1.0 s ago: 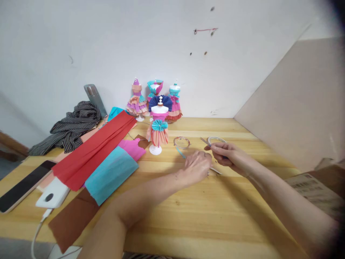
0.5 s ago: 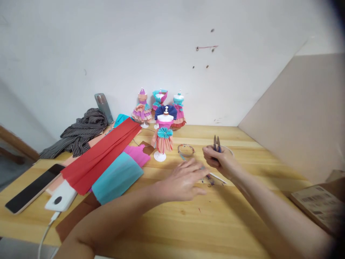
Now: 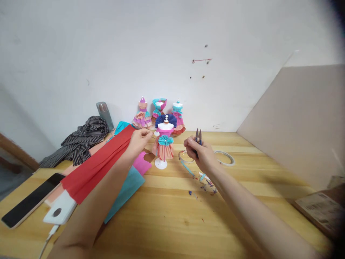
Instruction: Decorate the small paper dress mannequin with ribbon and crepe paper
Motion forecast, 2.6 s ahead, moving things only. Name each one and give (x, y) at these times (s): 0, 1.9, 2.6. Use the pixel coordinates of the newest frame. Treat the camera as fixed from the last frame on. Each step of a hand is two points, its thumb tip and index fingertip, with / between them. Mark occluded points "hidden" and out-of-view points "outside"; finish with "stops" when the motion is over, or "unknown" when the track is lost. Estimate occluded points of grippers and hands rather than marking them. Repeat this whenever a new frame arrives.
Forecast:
paper dress mannequin with navy fan collar: (165, 141) (169, 136) (174, 121)
blue-handled thread snips: (198, 140) (180, 183) (186, 150)
left hand: (154, 132)/(154, 134) (170, 160)/(166, 160) (181, 154)/(175, 159)
right hand: (185, 138)/(187, 146) (172, 181)/(173, 188) (190, 149)/(187, 158)

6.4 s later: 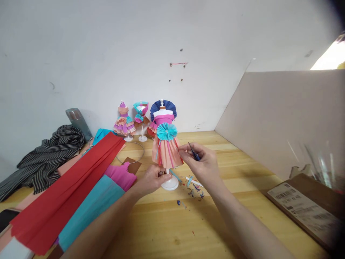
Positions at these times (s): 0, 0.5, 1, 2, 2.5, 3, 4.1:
paper dress mannequin with navy fan collar: (165, 141) (168, 144) (166, 144) (151, 128) (154, 133) stops
blue-handled thread snips: (194, 152) (190, 148) (183, 153) (182, 150) (179, 152) (175, 155) (176, 199)
left hand: (172, 177)/(167, 183) (173, 178)/(166, 184) (170, 177)/(162, 182) (154, 149)/(151, 148) stops
right hand: (180, 152)/(179, 155) (178, 149)/(179, 150) (175, 154)/(177, 159) (175, 154)/(177, 157) (172, 156)/(173, 158) (169, 159)/(170, 162) (175, 206)/(181, 214)

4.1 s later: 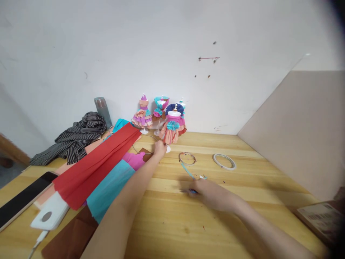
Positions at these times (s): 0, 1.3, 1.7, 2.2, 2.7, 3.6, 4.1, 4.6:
blue-handled thread snips: (190, 191) (170, 198) (167, 209) (156, 175) (180, 158) (205, 146) (206, 142) (204, 145)
turquoise crepe paper sheet: (110, 187) (110, 187) (118, 181) (138, 193) (169, 184) (176, 152) (179, 151) hidden
right hand: (188, 198)/(195, 205) (166, 204)/(168, 212) (164, 217)/(166, 227) (146, 181)/(153, 189) (172, 167)/(179, 171) (189, 148)/(195, 151) (194, 144)/(204, 148) (186, 144)/(183, 146)

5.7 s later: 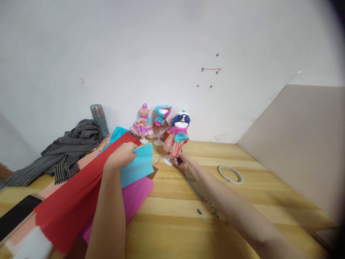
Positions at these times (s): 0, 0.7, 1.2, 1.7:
paper dress mannequin with navy fan collar: hidden (189, 150) (214, 169) (185, 174)
blue-handled thread snips: hidden (183, 183) (206, 215) hidden

